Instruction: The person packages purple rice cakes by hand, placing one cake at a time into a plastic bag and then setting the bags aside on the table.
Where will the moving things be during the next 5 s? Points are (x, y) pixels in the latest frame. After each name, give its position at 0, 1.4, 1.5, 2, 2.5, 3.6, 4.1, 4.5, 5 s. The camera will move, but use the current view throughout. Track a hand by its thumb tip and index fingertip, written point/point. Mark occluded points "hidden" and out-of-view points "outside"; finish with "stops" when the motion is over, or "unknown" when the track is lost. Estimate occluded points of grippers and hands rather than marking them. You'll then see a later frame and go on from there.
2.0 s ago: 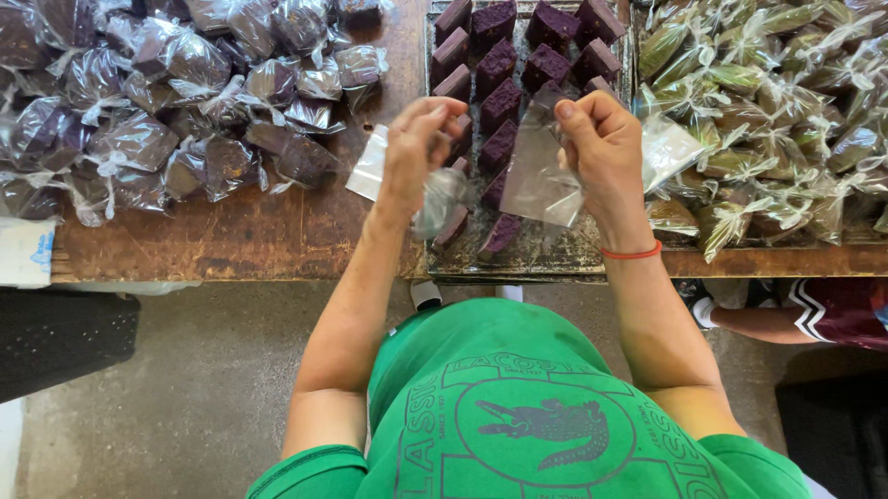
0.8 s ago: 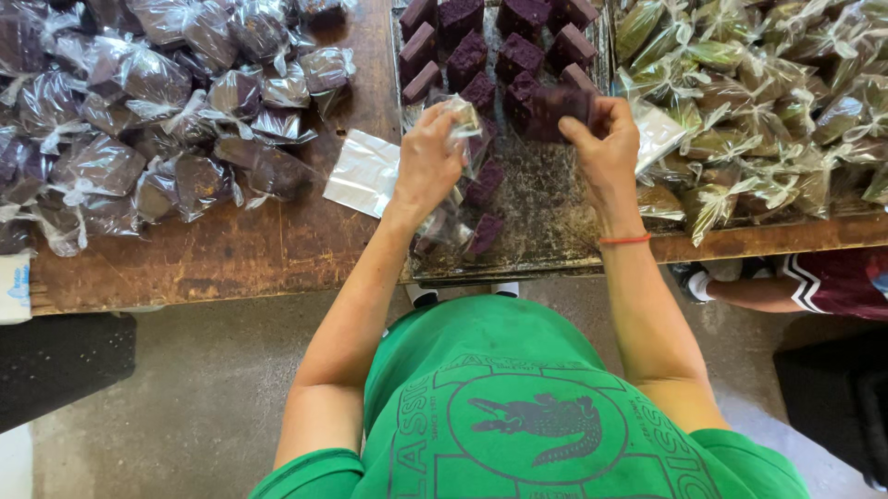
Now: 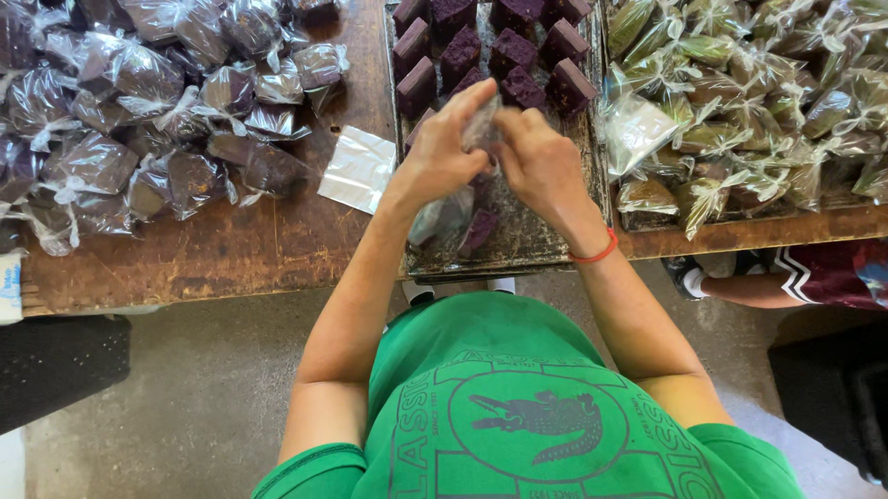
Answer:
purple rice cake: hidden (473, 58) (492, 114) (442, 165) (458, 193) (432, 195) hidden hidden hidden
clear plastic bag: (481, 132) (474, 52) (498, 105) (443, 152) (461, 184) (434, 186) hidden hidden hidden
bunch of clear plastic bags: (441, 219) (445, 213) (451, 236) (449, 222) (321, 140) (451, 256) (317, 98) (442, 167) (412, 193)
left hand: (475, 148)/(485, 79) (450, 125)/(459, 131) (441, 125)/(452, 133) (422, 123)/(442, 117) (441, 130)/(444, 110) (426, 163)/(433, 160) (240, 19)/(217, 0) (451, 99)/(441, 77) (401, 87)/(408, 73)
right hand: (496, 142)/(499, 121) (532, 109)/(521, 115) (526, 116)/(511, 100) (468, 155)/(458, 144) (459, 109)/(454, 109) (450, 161)/(443, 152) (488, 152)/(495, 120) (454, 135)/(457, 120) (519, 93)/(519, 97)

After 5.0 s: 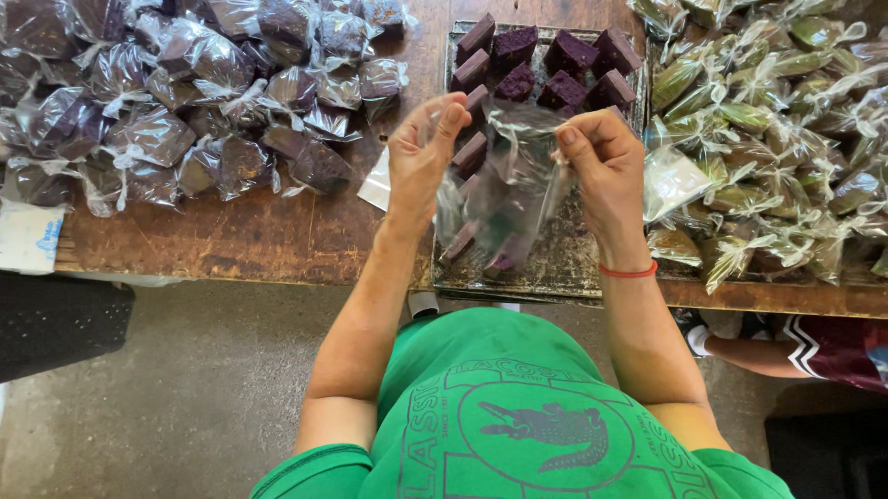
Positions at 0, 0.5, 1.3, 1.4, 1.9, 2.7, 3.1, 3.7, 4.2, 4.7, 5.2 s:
purple rice cake: hidden hidden (600, 123) (601, 111) (530, 148) (518, 173) (513, 130) (517, 207) hidden hidden hidden
clear plastic bag: (520, 173) (531, 181) (481, 171) (483, 158) (509, 166) (518, 169) (510, 129) (515, 202) (518, 174) hidden hidden
bunch of clear plastic bags: (450, 208) (436, 183) (415, 145) (412, 146) hidden hidden (384, 188) (435, 223) (477, 252) (367, 92) (496, 171)
left hand: (457, 109)/(464, 98) (526, 154)/(512, 154) (459, 172)/(487, 157) (464, 163)/(475, 129) (504, 164)/(508, 114) (507, 135)/(501, 129) (489, 141)/(478, 143) (516, 170)/(506, 158) (524, 159)/(526, 164) (333, 3)/outside (492, 140)/(489, 101)
right hand: (566, 130)/(565, 134) (559, 142)/(572, 135) (595, 128)/(613, 115) (605, 125)/(612, 115) (532, 168)/(549, 125) (560, 137)/(560, 150) (529, 167)/(531, 166) (522, 154)/(516, 150) (531, 184)/(543, 158) (568, 158)/(560, 149) (556, 151)/(546, 161)

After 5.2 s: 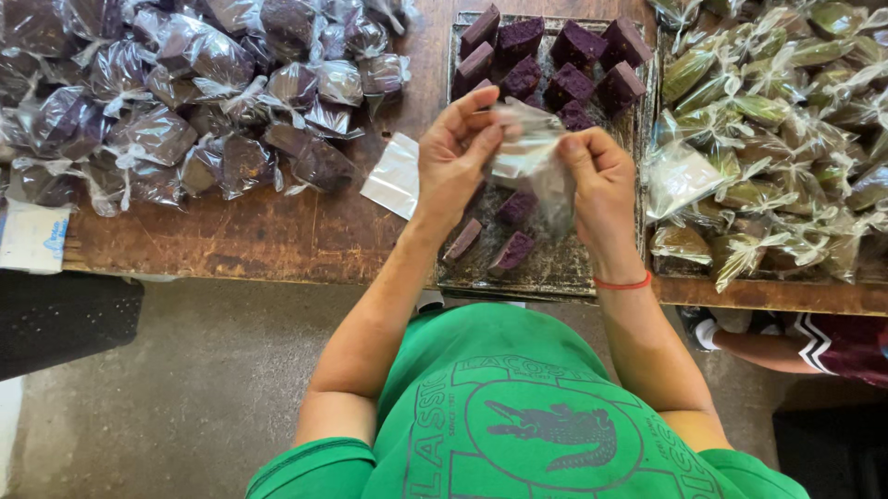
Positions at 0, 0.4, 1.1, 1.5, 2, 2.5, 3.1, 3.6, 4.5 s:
purple rice cake: (579, 118) (579, 118) (579, 118) (569, 116) (539, 129) (566, 163) (537, 160) (527, 155) (534, 183)
clear plastic bag: (534, 146) (550, 142) (523, 156) (510, 162) (525, 186) (537, 188) (516, 186) (522, 157) (528, 180)
bunch of clear plastic bags: (502, 164) (492, 207) (505, 245) (492, 229) (491, 241) (489, 247) (472, 246) (471, 234) hidden
left hand: (499, 131)/(496, 90) (458, 129)/(454, 116) (522, 170)/(523, 169) (491, 161)/(482, 144) (515, 170)/(515, 123) (525, 175)/(546, 122) (506, 182)/(530, 127) (500, 170)/(527, 107) (496, 134)/(504, 118)
right hand: (565, 142)/(555, 153) (591, 134)/(586, 155) (542, 185)/(572, 161) (559, 129)/(584, 102) (543, 149)/(569, 99) (554, 184)/(568, 138) (526, 179)/(532, 142) (528, 169)/(534, 156) (597, 144)/(586, 149)

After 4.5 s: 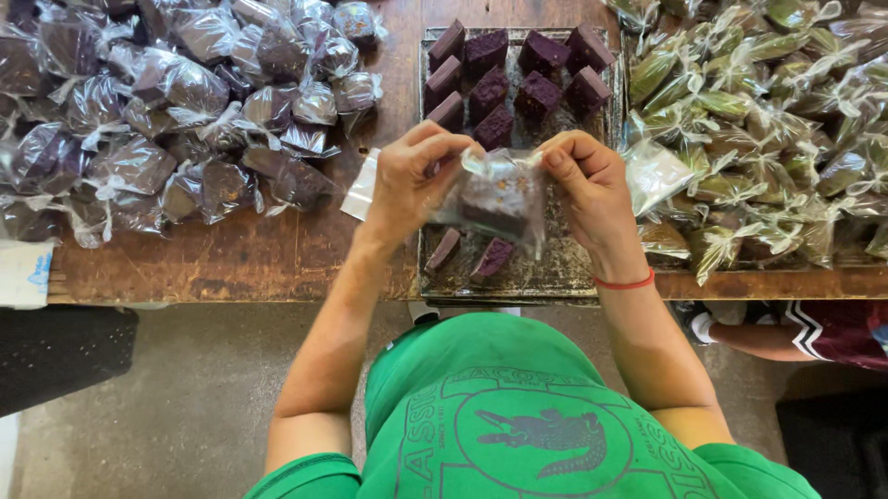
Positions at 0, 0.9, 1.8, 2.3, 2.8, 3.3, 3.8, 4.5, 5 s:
purple rice cake: (495, 198) (489, 231) (445, 182) (421, 156) hidden hidden hidden hidden hidden
purple rice cake: (493, 209) (493, 209) (493, 209) (493, 209) hidden hidden hidden hidden (511, 198)
clear plastic bag: (495, 194) (491, 228) (468, 205) (416, 156) hidden hidden hidden hidden hidden
clear plastic bag: hidden hidden hidden hidden hidden (478, 237) (526, 254) (481, 210) (444, 190)
bunch of clear plastic bags: hidden hidden (407, 284) (386, 217) (479, 242) hidden hidden hidden hidden
left hand: (460, 152)/(466, 136) (480, 194)/(474, 190) (459, 188)/(458, 192) (358, 119)/(366, 118) (475, 210)/(492, 154) (473, 189)/(472, 192) (487, 200)/(500, 193) (465, 195)/(461, 181) (419, 213)/(424, 179)
right hand: (557, 155)/(549, 161) (494, 178)/(486, 176) (482, 215)/(491, 207) (492, 246)/(484, 242) (493, 222)/(482, 207) (530, 184)/(524, 177) (543, 175)/(538, 207) (510, 205)/(511, 213) (516, 218)/(523, 193)

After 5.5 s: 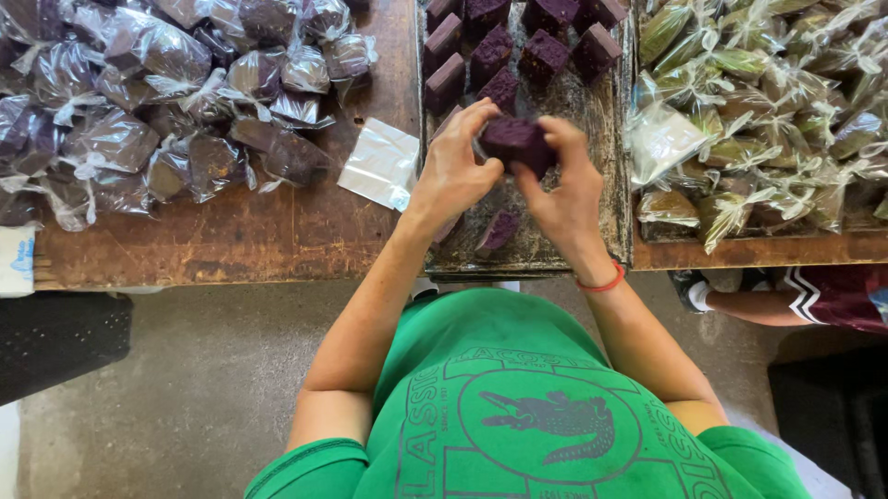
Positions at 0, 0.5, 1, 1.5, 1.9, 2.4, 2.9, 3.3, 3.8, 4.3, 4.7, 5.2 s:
purple rice cake: (516, 143) (506, 156) (489, 167) (534, 173) (515, 171) (495, 169) (477, 167) (481, 190) (514, 156) hidden hidden hidden
clear plastic bag: (475, 173) (503, 172) (493, 154) (531, 176) (481, 165) (482, 175) (477, 163) (481, 186) (516, 151) hidden hidden hidden
flat stack of plastic bags: (380, 164) (380, 164) (380, 164) (380, 164) (380, 164) (380, 164) (380, 164) (380, 164) (391, 158) (381, 157) (366, 148) (602, 152)
left hand: (492, 162)/(492, 105) (498, 171)/(515, 117) (479, 168)/(496, 125) (485, 143)/(485, 125) (482, 150)/(486, 153) (484, 148)/(481, 145) (461, 141)/(464, 144) (466, 155)/(471, 158) (377, 157)/(355, 132) (382, 156)/(351, 135) (345, 143)/(341, 140) (568, 121)/(563, 119)
right hand: (523, 161)/(558, 120) (518, 175)/(511, 139) (524, 172)/(525, 163) (566, 150)/(551, 135) (499, 168)/(490, 159) (500, 150)/(492, 150) (506, 152)/(510, 148) (500, 174)/(501, 172) (541, 136)/(542, 147) (507, 154)/(497, 153) (524, 188)/(514, 188) (639, 191)/(628, 188)

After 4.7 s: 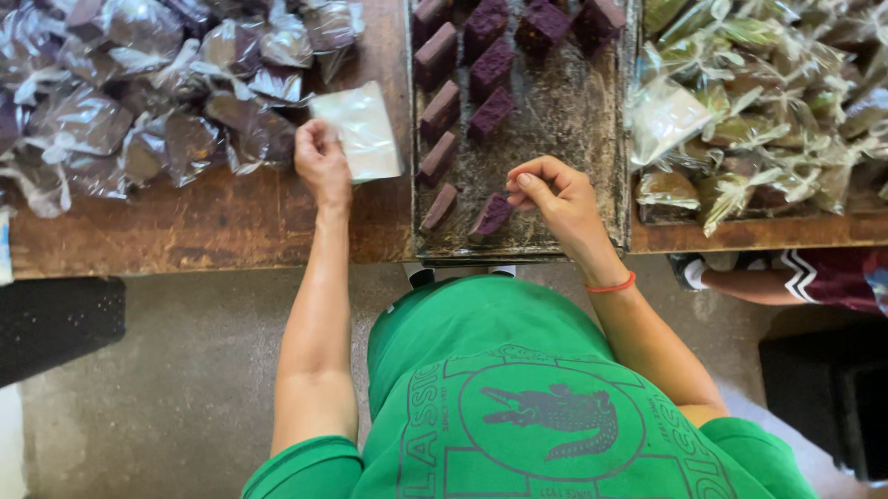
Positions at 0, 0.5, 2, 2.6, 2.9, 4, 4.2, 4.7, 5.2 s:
purple rice cake: (491, 215) (491, 215) (491, 215) (491, 215) (491, 215) (512, 126) (507, 133) (494, 153) (491, 90)
flat stack of plastic bags: (358, 133) (608, 135) (567, 169) stops
clear plastic bag: hidden hidden (539, 132) (514, 161) (454, 103) (506, 156) (497, 139) (495, 138) (488, 71)
left hand: (337, 127)/(332, 124) (569, 103)/(564, 101) (525, 123)/(522, 131) (492, 115)/(502, 122) (402, 72)/(406, 67) (501, 146)/(504, 86) (489, 134)/(494, 75) (481, 94)/(473, 79) (457, 82)/(446, 92)
right hand: (523, 175)/(513, 174) (641, 176)/(629, 173) (591, 78)/(579, 106) (505, 133)/(517, 118) (515, 126)/(511, 115) (524, 136)/(511, 87) (513, 144)/(507, 108) (537, 101)/(539, 118) (508, 107)/(512, 99)

